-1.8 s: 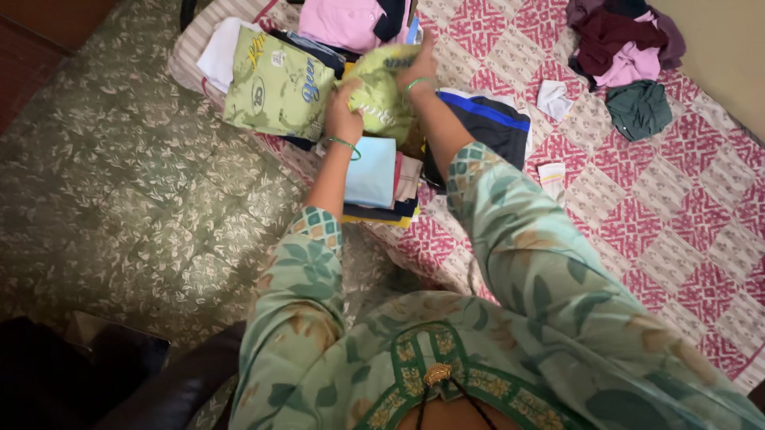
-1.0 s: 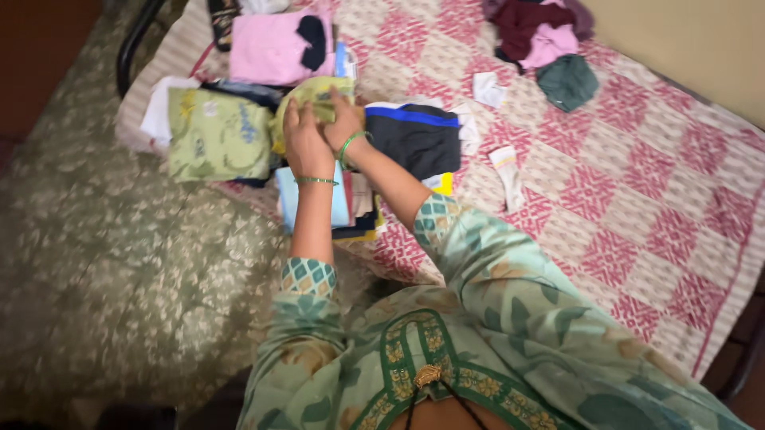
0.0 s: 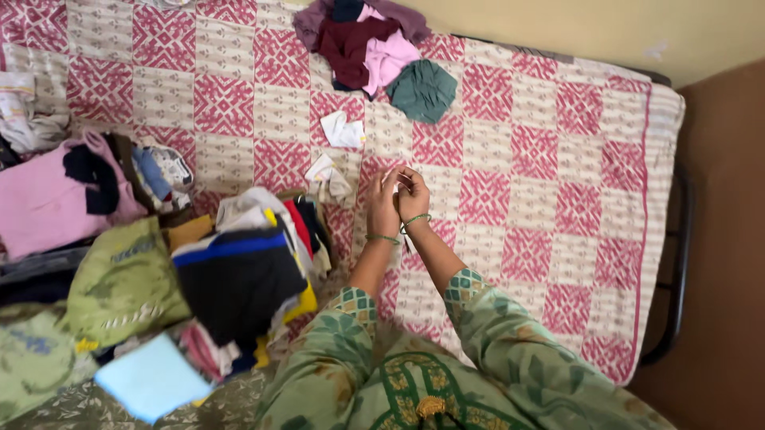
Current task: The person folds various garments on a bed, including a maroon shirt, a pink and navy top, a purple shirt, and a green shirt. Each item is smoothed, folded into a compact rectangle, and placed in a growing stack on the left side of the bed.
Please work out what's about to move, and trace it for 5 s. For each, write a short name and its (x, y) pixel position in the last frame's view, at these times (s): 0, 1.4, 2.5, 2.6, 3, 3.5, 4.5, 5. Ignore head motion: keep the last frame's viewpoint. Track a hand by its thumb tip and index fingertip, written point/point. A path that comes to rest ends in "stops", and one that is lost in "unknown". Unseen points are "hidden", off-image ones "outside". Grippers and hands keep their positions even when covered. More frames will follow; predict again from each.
maroon sleeveless shirt: (349, 45) (328, 65) (394, 218) (400, 220) (461, 221) (456, 263) (515, 350) (522, 286)
pink top with navy collar: (387, 57) (361, 82) (466, 227) (471, 231) (472, 273) stops
dusty purple shirt: (404, 20) (384, 33) (417, 158) (419, 164) (440, 163) stops
left hand: (394, 190)/(395, 169) (402, 236)/(368, 198) (387, 211)/(370, 193) (386, 210)/(370, 192) (436, 230)/(434, 204) (378, 219)/(392, 219) (503, 301)/(506, 268) (454, 251)/(451, 245)
right hand: (402, 186)/(400, 170) (369, 76)/(341, 37) (417, 211)/(408, 184) (418, 210)/(414, 188) (489, 221)/(490, 206) (551, 275)/(560, 267) (523, 306)/(525, 285) (600, 307)/(634, 331)

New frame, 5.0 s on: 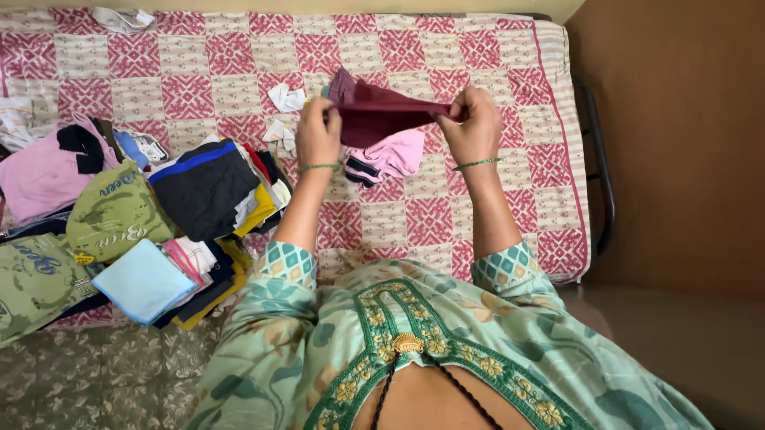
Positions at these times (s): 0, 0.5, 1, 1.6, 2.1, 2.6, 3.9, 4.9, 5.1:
maroon sleeveless shirt: (385, 116) (398, 142) (377, 142) (381, 251) (377, 232) (384, 228) (219, 264) (169, 228) (202, 192)
left hand: (335, 109)/(330, 103) (316, 107)/(312, 95) (314, 173)/(313, 143) (340, 279)/(339, 282) (359, 254)/(337, 247) (382, 250)/(373, 225) (219, 291)/(193, 281) (170, 246)/(124, 245) (191, 191)/(156, 186)
right hand: (437, 112)/(457, 114) (481, 111)/(483, 104) (458, 161)/(458, 149) (435, 256)/(434, 254) (413, 246)/(422, 245) (420, 249)/(430, 246) (277, 236)/(268, 212) (243, 185)/(246, 163) (266, 161)/(270, 138)

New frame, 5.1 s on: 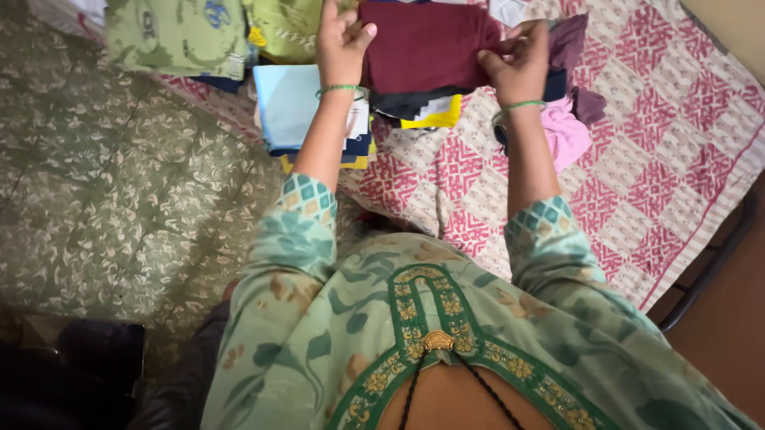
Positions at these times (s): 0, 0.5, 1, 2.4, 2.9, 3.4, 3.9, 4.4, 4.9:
maroon sleeveless shirt: (426, 48) (416, 53) (429, 56) (470, 72) stops
pink top with navy collar: (564, 134) (564, 134) (564, 134) (580, 121) (637, 179) (656, 201) (603, 213) (640, 232) (684, 227)
left hand: (377, 26)/outside (413, 59)/(398, 23) (425, 48)/(410, 9) (500, 187)/(498, 166) (527, 179)/(531, 166) (581, 161)/(578, 158) (608, 140)/(597, 148) (608, 185)/(624, 172) (635, 179)/(637, 175)
right hand: (480, 55)/(514, 35) (421, 65)/(435, 25) (431, 63)/(445, 22) (565, 145)/(570, 143) (746, 199)/(747, 195) outside (599, 247)/(627, 232) (650, 236)/(664, 217) (747, 231)/(736, 236)

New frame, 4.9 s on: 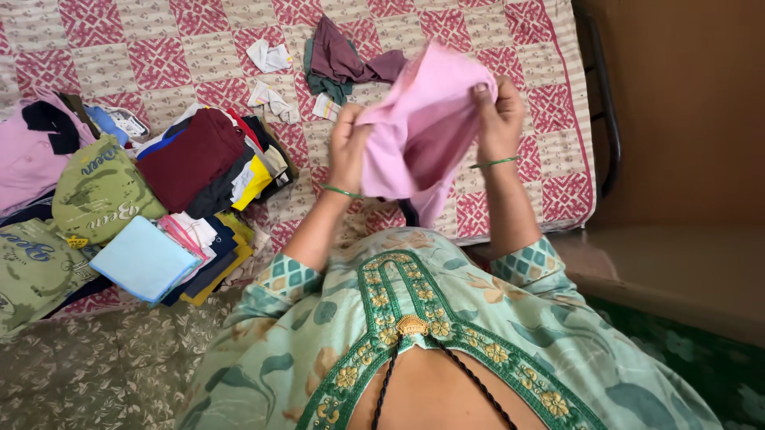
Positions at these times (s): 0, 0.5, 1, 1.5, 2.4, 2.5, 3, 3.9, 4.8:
pink top with navy collar: (421, 125) (396, 159) (401, 159) (400, 156) (394, 147) (387, 145) (392, 118) (410, 138) (440, 136)
left hand: (375, 121)/(374, 117) (393, 122)/(395, 116) (398, 133)/(402, 132) (392, 132)/(395, 131) (393, 146)/(398, 136) (391, 132)/(395, 121) (385, 116)/(390, 101) (406, 153)/(418, 135) (377, 129)/(400, 123)
right hand: (476, 86)/(476, 95) (443, 113)/(447, 112) (408, 138)/(410, 136) (421, 126)/(418, 133) (378, 174)/(358, 183) (352, 210)/(348, 212) (404, 133)/(411, 130) (448, 110)/(435, 111) (492, 93)/(468, 101)

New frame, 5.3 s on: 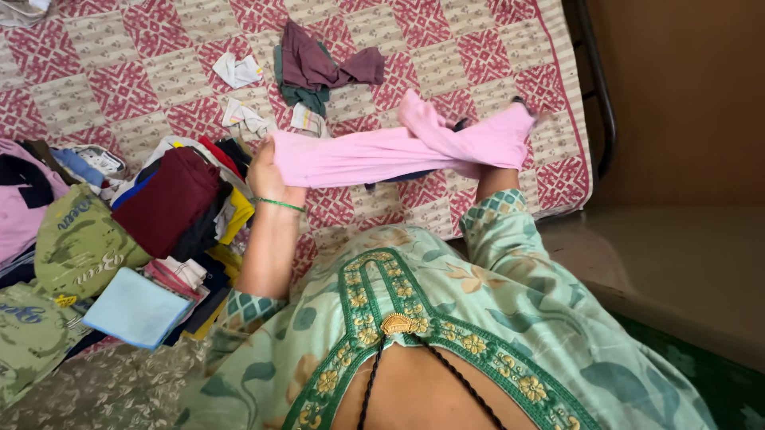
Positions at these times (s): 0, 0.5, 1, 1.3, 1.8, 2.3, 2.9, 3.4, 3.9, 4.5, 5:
pink top with navy collar: (406, 149) (349, 159) (411, 132) (396, 152) (386, 139) (379, 131) (355, 152) (375, 145) (380, 132) (378, 155) (377, 142)
left hand: (269, 139)/(284, 133) (239, 106)/(234, 108) (369, 143)/(366, 117) (358, 151)/(353, 144) (353, 125)/(352, 86) (291, 79)/(310, 71) (388, 91)/(379, 103) (355, 121)/(358, 105) (342, 98)/(348, 95) (373, 114)/(370, 105) (364, 145)/(359, 62)
right hand: (481, 85)/(452, 87) (436, 157)/(393, 151) (437, 136)/(410, 107) (483, 95)/(495, 66) (496, 89)/(496, 81) (475, 136)/(476, 126) (399, 117)/(408, 105) (430, 98)/(426, 108) (435, 90)/(429, 89) (387, 149)/(370, 128) (401, 138)/(394, 105)

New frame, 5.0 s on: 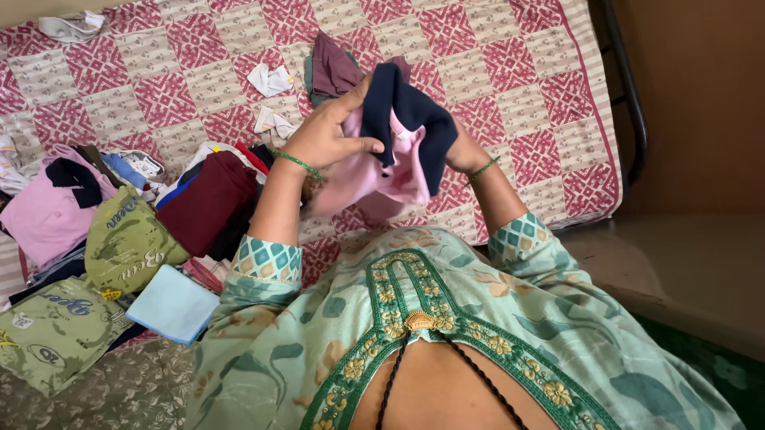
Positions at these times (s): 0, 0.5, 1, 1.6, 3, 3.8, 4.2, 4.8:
pink top with navy collar: (392, 149) (398, 115) (414, 123) (388, 125) (396, 152) (374, 140) (387, 132) (385, 138)
left hand: (379, 152)/(375, 73) (385, 125)/(358, 109) (389, 123)/(382, 95) (373, 96)/(360, 102) (347, 100)/(358, 99) (349, 151)/(377, 116) (365, 122)/(344, 75) (346, 173)/(348, 129)
right hand: (415, 145)/(408, 113) (442, 104)/(461, 93) (453, 66)/(465, 64) (429, 131)/(386, 116) (447, 111)/(440, 103) (420, 152)/(419, 137) (400, 107)/(430, 64) (408, 96)/(415, 79)

